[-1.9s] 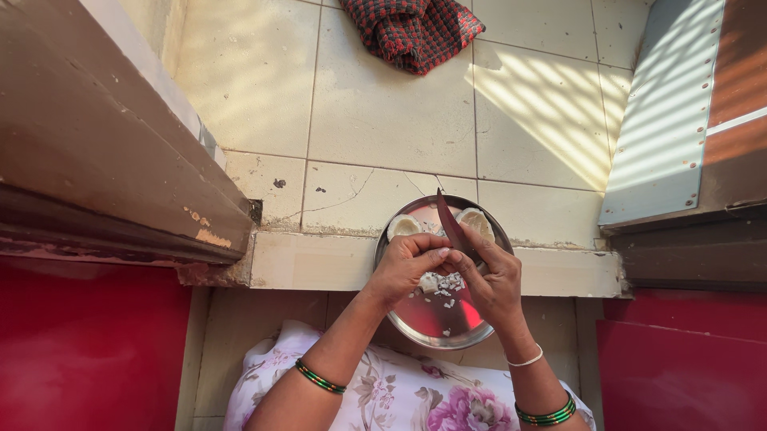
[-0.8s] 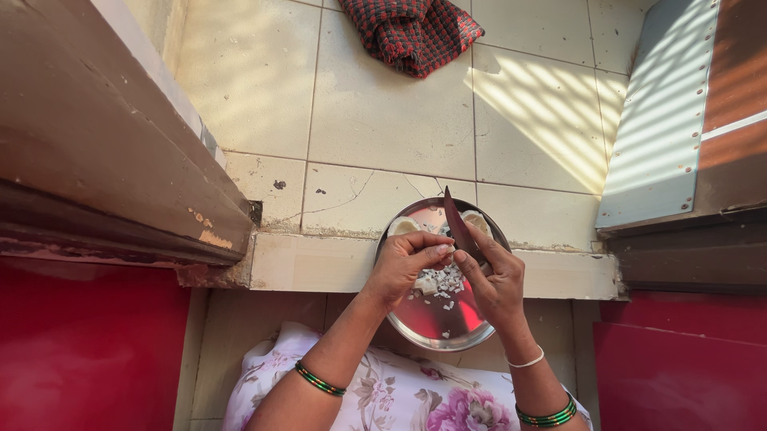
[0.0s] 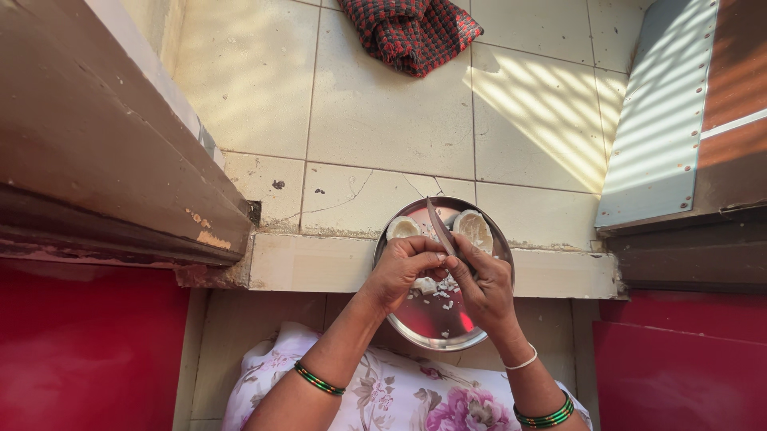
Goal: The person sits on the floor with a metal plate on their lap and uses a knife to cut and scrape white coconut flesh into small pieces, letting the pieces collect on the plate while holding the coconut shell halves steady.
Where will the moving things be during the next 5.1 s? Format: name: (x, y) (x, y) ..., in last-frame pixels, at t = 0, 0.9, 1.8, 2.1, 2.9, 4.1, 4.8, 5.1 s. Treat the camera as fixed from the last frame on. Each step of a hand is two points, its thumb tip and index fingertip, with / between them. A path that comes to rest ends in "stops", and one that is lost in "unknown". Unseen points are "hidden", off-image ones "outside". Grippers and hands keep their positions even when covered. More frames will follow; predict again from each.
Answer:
red-handled knife: (447, 241) (465, 230) (448, 232) (454, 237) (453, 234) (461, 228) (457, 230) (452, 231)
small coconut flesh piece: (445, 255) (436, 240) (446, 249) (445, 248) (449, 251) (444, 246) (448, 246) (448, 250)
left hand: (441, 256)/(448, 254) (431, 239)/(439, 234) (441, 249)/(449, 247) (438, 245)/(445, 243) (443, 252)/(451, 249) (436, 244)/(442, 241) (440, 248)/(449, 245) (443, 250)/(451, 248)
right hand: (448, 259)/(452, 232) (460, 252)/(470, 224) (450, 253)/(454, 227) (452, 258)/(460, 229) (450, 257)/(458, 225) (453, 261)/(466, 223) (452, 257)/(465, 222) (450, 254)/(459, 222)

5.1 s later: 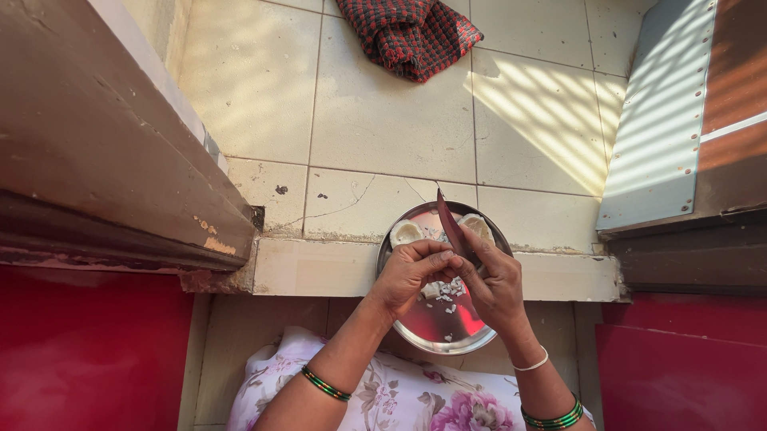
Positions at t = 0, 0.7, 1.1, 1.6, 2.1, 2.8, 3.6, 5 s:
small coconut flesh piece: (451, 254) (446, 253) (445, 246) (451, 251) (448, 251) (447, 252) (439, 243) (444, 252)
left hand: (446, 254)/(453, 252) (443, 253)/(450, 255) (436, 244)/(442, 245) (441, 248)/(448, 247) (446, 252)/(454, 253) (447, 251)/(451, 255) (432, 239)/(439, 240) (443, 252)/(450, 255)

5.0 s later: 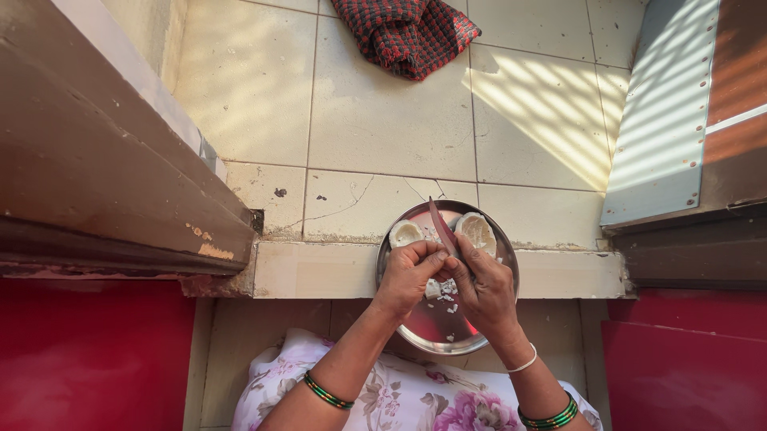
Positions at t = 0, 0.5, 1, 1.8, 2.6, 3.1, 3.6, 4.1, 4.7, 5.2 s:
red-handled knife: (447, 239) (463, 235) (455, 235) (450, 239) (450, 243) (467, 232) (460, 235) (453, 236) (454, 238) (466, 234)
left hand: (443, 253)/(450, 255) (435, 243)/(443, 242) (444, 247)/(451, 248) (447, 255)/(454, 255) (445, 255)/(454, 257) (439, 244)/(445, 244) (449, 253)/(457, 251) (447, 255)/(453, 252) (442, 249)/(446, 248) (435, 240)/(441, 236)
right hand: (448, 258)/(456, 232) (465, 254)/(470, 226) (451, 257)/(462, 225) (451, 260)/(458, 233) (451, 261)/(455, 237) (478, 245)/(474, 227) (459, 258)/(467, 225) (457, 258)/(459, 230) (455, 257)/(461, 232) (467, 253)/(474, 225)

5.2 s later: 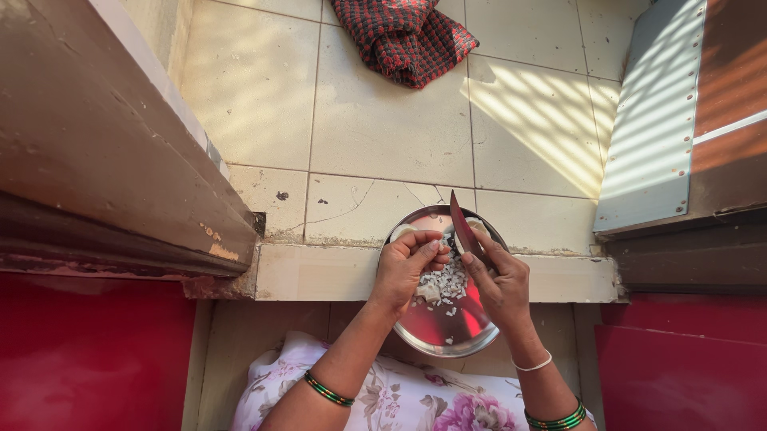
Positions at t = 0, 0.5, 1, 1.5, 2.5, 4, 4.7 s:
red-handled knife: (465, 236) (458, 233) (452, 234) (447, 239) (456, 236) (446, 247) (462, 236)
small coconut flesh piece: (440, 245) (449, 249) (450, 252) (446, 257) (450, 251) (444, 260) (452, 250)
left hand: (434, 243)/(440, 238) (443, 251)/(450, 251) (447, 252)/(454, 252) (446, 256)/(452, 259) (445, 250)/(451, 251) (448, 259)/(455, 267) (445, 250)/(453, 252)
right hand: (466, 255)/(472, 228) (453, 257)/(466, 223) (451, 256)/(460, 225) (450, 260)/(456, 233) (452, 258)/(463, 227) (451, 268)/(454, 245) (467, 254)/(470, 229)

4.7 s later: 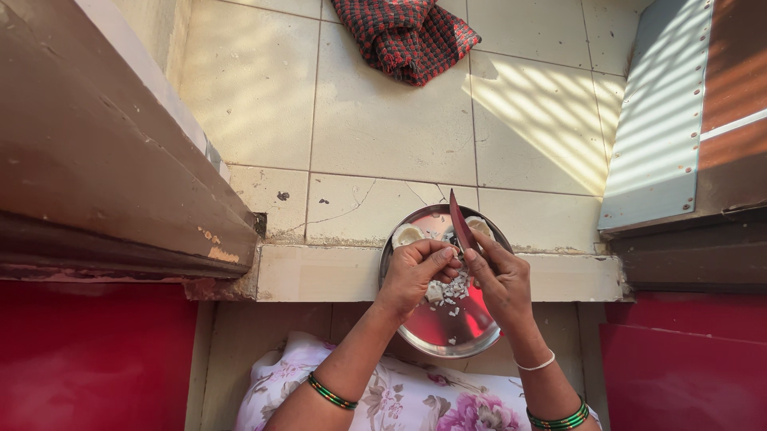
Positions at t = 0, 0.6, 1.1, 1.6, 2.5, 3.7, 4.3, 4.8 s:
small coconut flesh piece: (454, 250) (456, 256) (458, 260) (457, 257) (436, 242) hidden hidden hidden
white coconut flesh chunk: (434, 293) (434, 293) (434, 293) (434, 293) (434, 293) (434, 293) (435, 267) (436, 245)
left hand: (447, 250)/(455, 252) (453, 256)/(458, 258) (456, 259)/(460, 264) (454, 257)/(460, 259) (434, 240)/(437, 243) (448, 275)/(441, 263) (443, 266)/(437, 258) (432, 238)/(432, 237)
right hand: (469, 254)/(472, 229) (463, 257)/(463, 232) (464, 263)/(463, 237) (462, 261)/(464, 235) (462, 261)/(468, 238) (471, 255)/(478, 264) (481, 258)/(473, 248) (470, 259)/(465, 242)

